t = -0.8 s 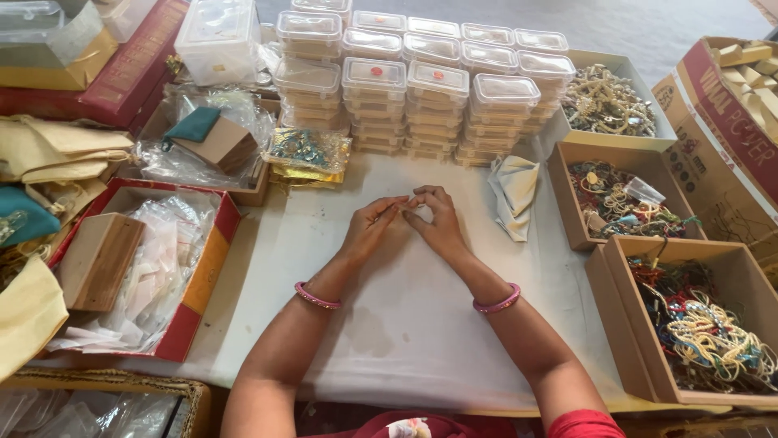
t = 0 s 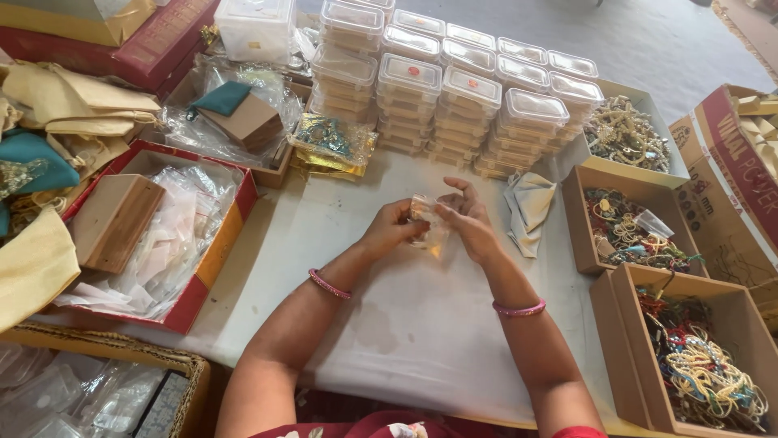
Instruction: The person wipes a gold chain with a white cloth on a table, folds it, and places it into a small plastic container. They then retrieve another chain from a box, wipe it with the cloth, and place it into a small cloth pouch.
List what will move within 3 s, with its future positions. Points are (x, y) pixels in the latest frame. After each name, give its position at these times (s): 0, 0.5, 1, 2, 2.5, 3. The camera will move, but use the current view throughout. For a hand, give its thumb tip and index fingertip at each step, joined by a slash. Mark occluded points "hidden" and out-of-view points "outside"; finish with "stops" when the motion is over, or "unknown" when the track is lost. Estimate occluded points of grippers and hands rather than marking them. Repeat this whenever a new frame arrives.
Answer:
small clear plastic bag with gold chain: (429, 229) (417, 234) (408, 239) (412, 233) stops
left hand: (427, 225)/(429, 215) (407, 223)/(408, 187) (390, 220)/(399, 217) outside outside outside
right hand: (436, 207)/(442, 184) (427, 226)/(438, 189) (401, 254)/(406, 229) (409, 237)/(406, 224) stops

